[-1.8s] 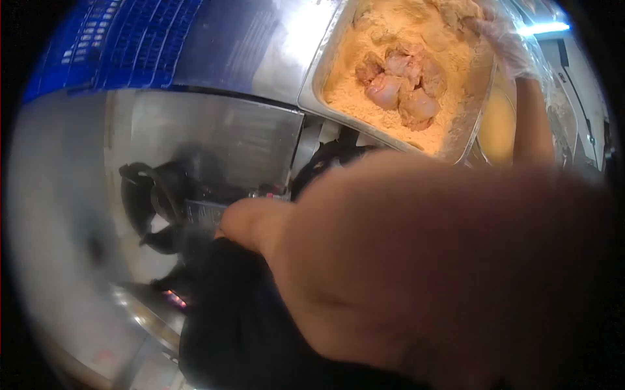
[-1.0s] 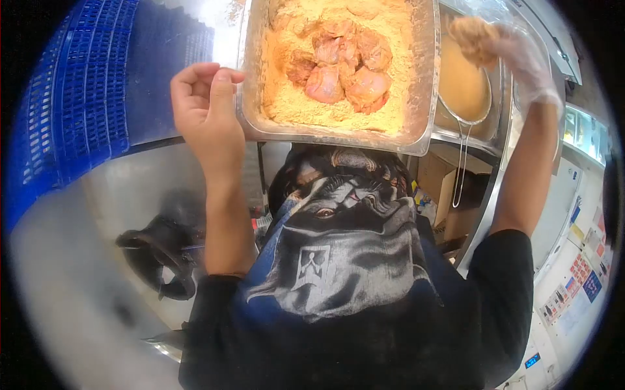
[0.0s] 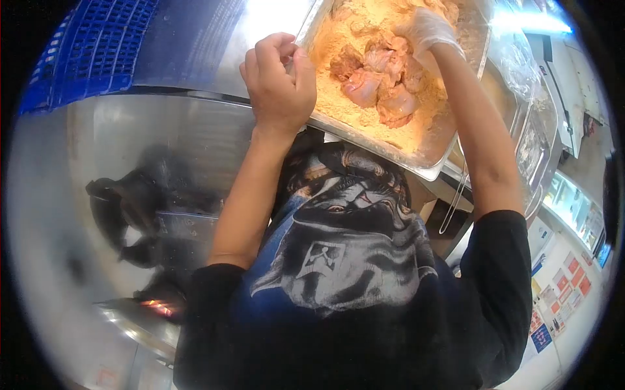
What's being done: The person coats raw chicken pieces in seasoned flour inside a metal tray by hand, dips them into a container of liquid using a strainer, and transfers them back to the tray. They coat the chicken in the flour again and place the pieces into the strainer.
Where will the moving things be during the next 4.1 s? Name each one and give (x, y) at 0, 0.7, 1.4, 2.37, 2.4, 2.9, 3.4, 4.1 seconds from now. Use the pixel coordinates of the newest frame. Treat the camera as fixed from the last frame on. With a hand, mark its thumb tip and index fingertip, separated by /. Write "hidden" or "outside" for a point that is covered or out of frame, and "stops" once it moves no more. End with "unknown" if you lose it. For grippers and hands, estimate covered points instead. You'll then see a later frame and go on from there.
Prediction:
flour-coated chicken piece: (402, 26) (354, 10) (342, 20) (409, 9) (405, 10) outside (440, 8) (499, 65)
left hand: (300, 55)/(292, 38) (296, 52)/(286, 37) (296, 55)/(284, 39) (300, 55)/(288, 39) (300, 55)/(288, 40) (296, 52)/(282, 38) (297, 55)/(286, 40) (313, 51)/(297, 22)
right hand: (410, 7)/outside outside outside outside outside outside outside/(438, 2) (511, 75)/(502, 70)

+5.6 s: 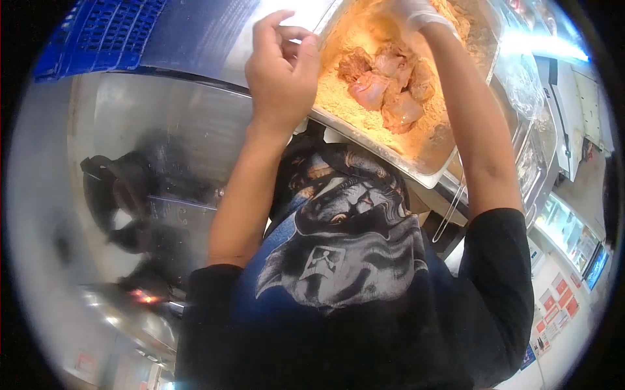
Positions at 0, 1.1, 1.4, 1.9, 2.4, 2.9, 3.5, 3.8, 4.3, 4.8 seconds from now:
flour-coated chicken piece: (390, 23) (413, 24) (424, 28) (428, 46) (463, 52) (521, 104) hidden hidden hidden hidden
left hand: (309, 41)/(293, 17) (322, 55)/(317, 34) (324, 55)/(319, 34) (325, 55)/(320, 35) (327, 56)/(322, 35) (326, 57)/(322, 36) (327, 58)/(320, 35) (446, 109)/(439, 87) (467, 133)/(452, 126) (375, 61)/(366, 65)
right hand: outside (411, 11)/outside (422, 15)/outside (430, 24)/(426, 4) (474, 48)/(481, 56) (527, 104)/(525, 105) (526, 64)/(511, 57) (474, 18)/(435, 14) (495, 35)/(458, 11) (441, 24)/(437, 3)

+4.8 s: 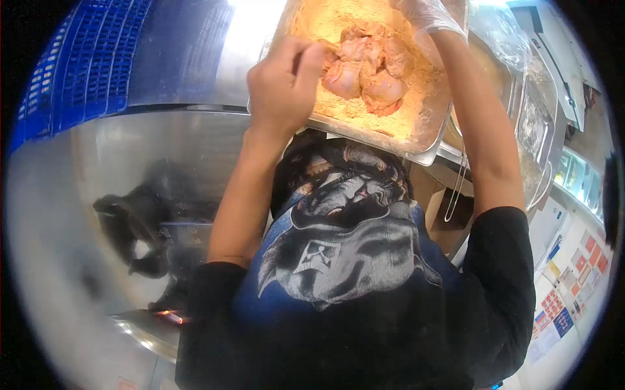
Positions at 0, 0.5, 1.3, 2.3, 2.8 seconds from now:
wire-handled metal strainer: (461, 119) (461, 119) (450, 86) (437, 67) (426, 65)
left hand: (323, 49)/(319, 56) (294, 60)/(298, 59) (437, 139)/(438, 156) (410, 109)/(400, 118) (393, 103)/(385, 113)
right hand: outside outside (534, 142)/(531, 129) (521, 128)/(509, 114) (501, 117)/(513, 98)

